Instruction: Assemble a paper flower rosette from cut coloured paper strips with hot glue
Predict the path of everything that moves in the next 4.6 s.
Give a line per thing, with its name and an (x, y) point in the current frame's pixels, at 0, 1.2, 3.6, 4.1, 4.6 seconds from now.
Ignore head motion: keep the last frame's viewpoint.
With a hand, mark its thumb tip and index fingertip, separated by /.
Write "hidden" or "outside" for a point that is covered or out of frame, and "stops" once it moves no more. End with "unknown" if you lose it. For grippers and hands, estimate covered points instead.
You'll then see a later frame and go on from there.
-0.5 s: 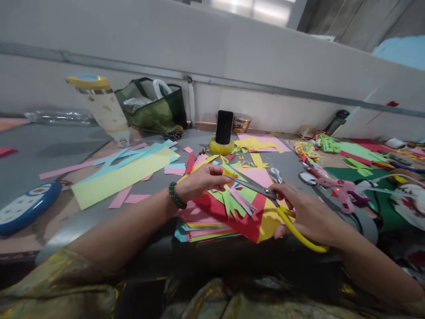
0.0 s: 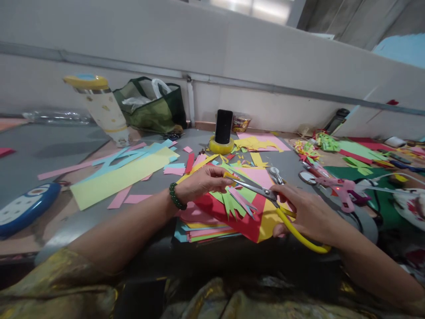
yellow-handled scissors: (282, 209) (301, 187) (288, 178) stops
pink hot glue gun: (339, 189) (339, 189) (252, 176) (248, 174) (249, 176)
left hand: (237, 186)/(232, 185) (238, 184)/(231, 183) (223, 210)/(217, 218) (220, 208)/(216, 216) (223, 209)/(219, 219)
right hand: (266, 226)/(265, 194) (291, 186)/(295, 179) (249, 190)/(250, 193) (247, 188)/(245, 190) (248, 190)/(245, 191)

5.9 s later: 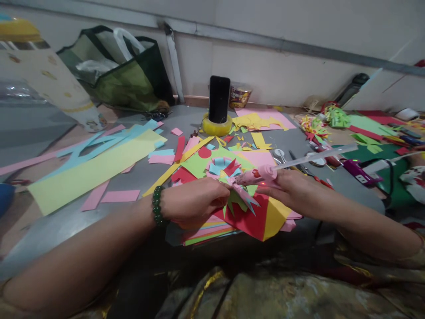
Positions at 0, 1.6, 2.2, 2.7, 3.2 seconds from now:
pink hot glue gun: (259, 175) (255, 167) (401, 150) (347, 165) (350, 170)
small yellow paper cutout: hidden hidden (219, 184) (222, 173) (223, 169)
left hand: (218, 204)/(213, 212) (218, 207)/(226, 220) (230, 192)/(225, 203) (231, 180)/(230, 177) (235, 177)/(226, 146)
right hand: (256, 186)/(257, 191) (249, 179)/(265, 190) (373, 148)/(381, 158) (332, 172)/(346, 179) (361, 183)/(357, 187)

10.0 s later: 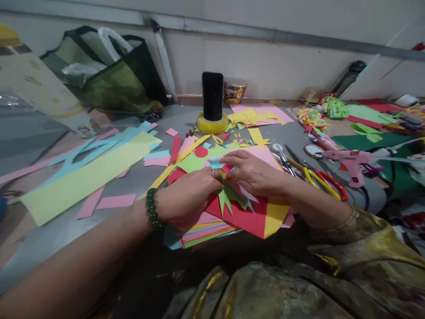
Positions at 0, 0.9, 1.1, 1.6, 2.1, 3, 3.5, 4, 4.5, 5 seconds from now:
left hand: (213, 192)/(221, 199) (211, 192)/(220, 199) (212, 191)/(219, 199) (214, 192)/(222, 198) (211, 191)/(222, 198) (209, 192)/(220, 198) (208, 191)/(220, 198) (211, 185)/(221, 191) (207, 169)/(208, 156) (208, 171)/(212, 153)
right hand: (232, 178)/(223, 181) (233, 177)/(223, 180) (233, 176)/(223, 181) (234, 173)/(223, 179) (238, 170)/(225, 177) (231, 175)/(222, 181) (237, 172)/(226, 181) (234, 152)/(236, 153) (229, 156)/(228, 152) (220, 164)/(221, 150)

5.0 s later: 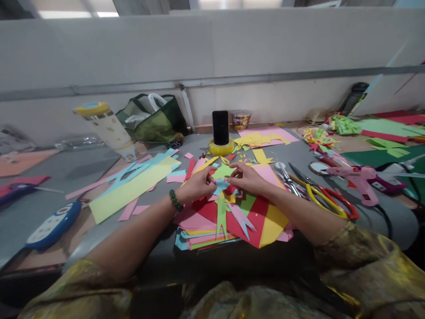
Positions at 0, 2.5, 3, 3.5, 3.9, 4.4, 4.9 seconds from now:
right hand: (224, 180)/(226, 169) outside/(183, 276) outside outside outside outside (318, 295)/outside

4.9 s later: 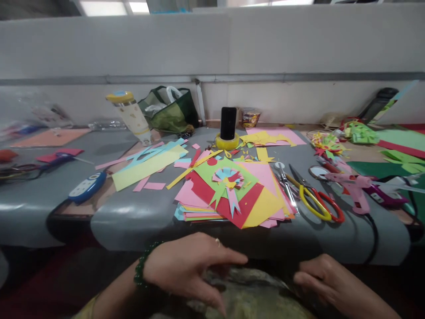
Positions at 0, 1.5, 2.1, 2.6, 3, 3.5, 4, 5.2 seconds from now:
yellow-handled scissors: (307, 194) (307, 194) (307, 194) (307, 194) (307, 188) (296, 178) (297, 177) hidden
left hand: outside/(253, 260) (208, 152)/(209, 155) (210, 157)/(213, 159) (215, 159)/(216, 163) (216, 161)/(217, 163) (217, 162)/(218, 165) (216, 163)/(217, 165) (203, 150)/(203, 156)
right hand: (283, 272)/(303, 304) (240, 150)/(235, 151) (233, 152)/(229, 155) (285, 148)/(286, 151) (317, 202)/(315, 200) (298, 188)/(294, 183) (306, 186)/(302, 183) (261, 140)/(257, 141)

